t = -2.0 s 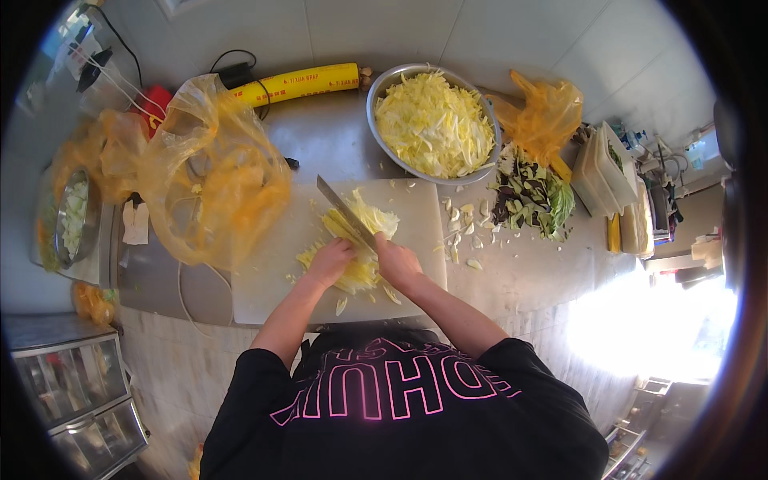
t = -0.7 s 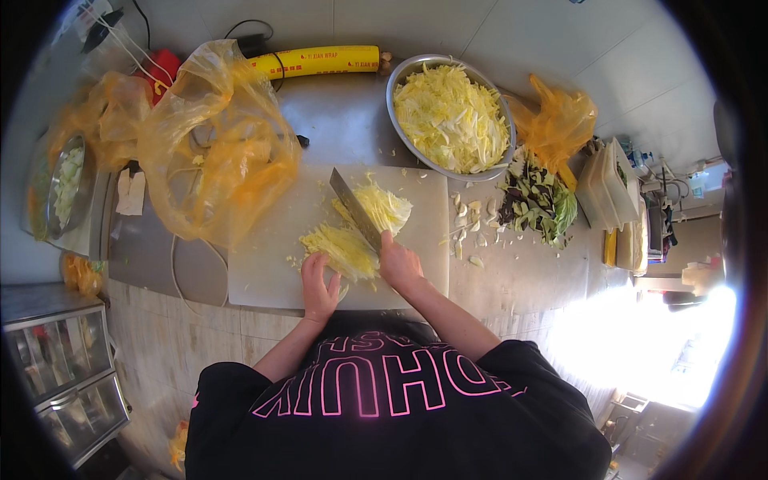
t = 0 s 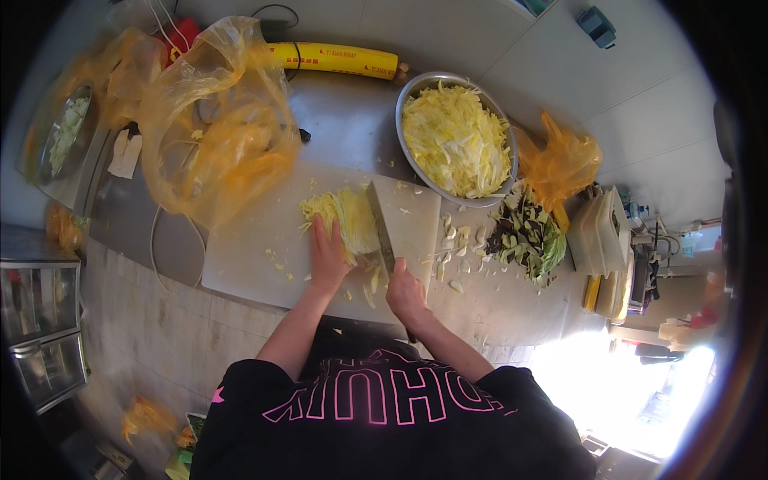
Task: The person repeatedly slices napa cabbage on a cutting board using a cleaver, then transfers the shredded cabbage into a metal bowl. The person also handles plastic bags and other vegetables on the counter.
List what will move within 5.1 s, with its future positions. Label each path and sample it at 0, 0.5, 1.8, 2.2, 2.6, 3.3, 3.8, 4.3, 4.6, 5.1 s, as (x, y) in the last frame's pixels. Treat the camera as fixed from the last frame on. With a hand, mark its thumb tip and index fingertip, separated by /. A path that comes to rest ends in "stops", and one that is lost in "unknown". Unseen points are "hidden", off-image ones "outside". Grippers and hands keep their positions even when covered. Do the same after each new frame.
steel cleaver with a dark handle: (383, 234) (356, 231) (406, 249) (367, 234) (428, 206) (524, 180) (435, 318) (363, 249) (346, 248) (330, 255)
pile of sliced napa cabbage: (344, 223) (342, 225) (346, 227) (342, 216) (409, 175) hidden hidden hidden hidden hidden
handful of cabbage scraps: hidden hidden hidden hidden hidden (354, 257) (354, 257) (340, 240) (326, 247) (331, 259)
left hand: (358, 267)/(334, 220) (323, 246)/(300, 216) (346, 240)/(328, 204) (360, 233)/(342, 203) (424, 198)/(416, 157) (396, 155)/(394, 122) (335, 315)/(316, 270) (302, 249)/(277, 220) (325, 247)/(307, 214) (347, 276)/(322, 249)
right hand: (397, 278)/(398, 267) (396, 236)/(386, 231) (409, 277)/(411, 276) (368, 272)/(371, 268) (416, 247)/(416, 243) (506, 227)/(509, 229) (429, 346)/(428, 346) (364, 282)/(372, 279) (363, 274)/(370, 266) (345, 297)/(353, 292)

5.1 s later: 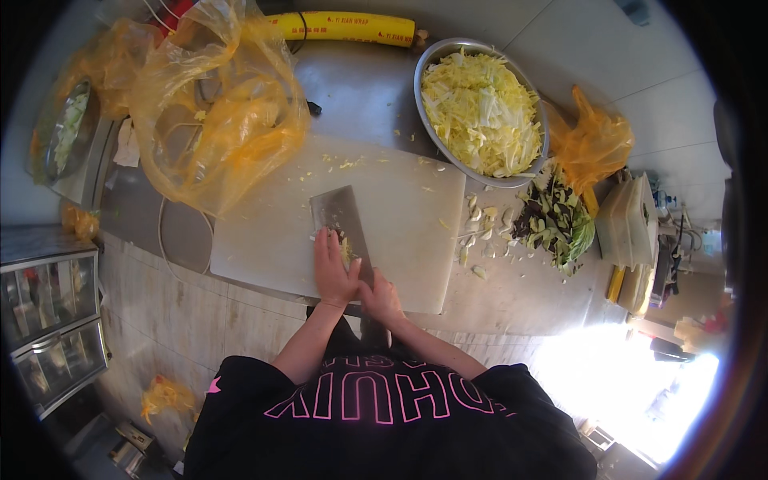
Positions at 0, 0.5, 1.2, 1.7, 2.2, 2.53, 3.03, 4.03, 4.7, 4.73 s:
steel cleaver with a dark handle: (346, 238) (589, 182) (514, 251) (375, 244) (349, 240) stops
large translucent orange plastic bag: (220, 110) (220, 110) (220, 110) (220, 110) (222, 106) (198, 137) (218, 143) (113, 67) stops
handful of cabbage scraps: (343, 247) (504, 80) hidden hidden hidden hidden hidden hidden hidden hidden
left hand: (363, 260)/(337, 232) (514, 86)/(508, 69) (506, 44)/(540, 74) (374, 70)/(376, 46) (166, 177)/(161, 171) (114, 225)/(126, 212) (228, 201)/(213, 176) (173, 121)/(169, 109) (262, 278)/(263, 268) (265, 291)/(266, 279)
right hand: (362, 282)/(370, 276) (542, 227)/(542, 224) (492, 281)/(487, 277) (391, 273)/(390, 266) (412, 253)/(413, 241) (346, 263)/(343, 252) (245, 242)/(221, 221) (474, 199)/(480, 198) (513, 178)/(515, 175) (513, 180)/(514, 173)

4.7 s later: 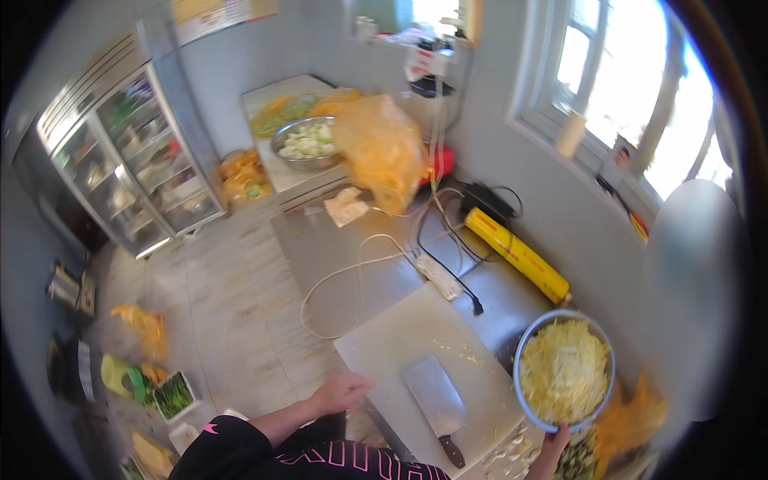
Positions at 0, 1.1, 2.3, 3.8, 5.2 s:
metal bowl of shredded cabbage: (564, 371) (206, 215) hidden hidden hidden
small orange plastic bag: (629, 420) (629, 420) (629, 420) (629, 420) (644, 359)
left hand: (369, 386)/(374, 380) (189, 271)/(195, 269) (286, 123)/(290, 123) (351, 316)/(361, 315) (332, 349)/(346, 320)
right hand: (559, 424)/(563, 420) (256, 232)/(257, 236) (236, 222)/(243, 229) (273, 437)/(282, 442) (572, 353)/(599, 342)

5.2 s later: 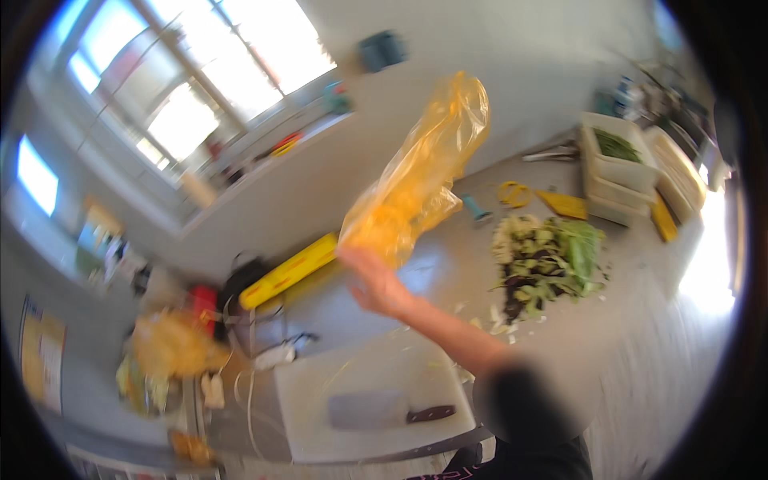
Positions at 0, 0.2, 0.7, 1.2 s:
large translucent orange plastic bag: (172, 342) (172, 342) (172, 342) (200, 322)
small orange plastic bag: (414, 178) (302, 340) outside outside
left hand: (276, 467)/(259, 447) (265, 468)/(240, 446) outside outside
right hand: (359, 281)/(351, 251) (292, 451)/(272, 450) (189, 412)/(173, 402) (199, 323)/(212, 301)

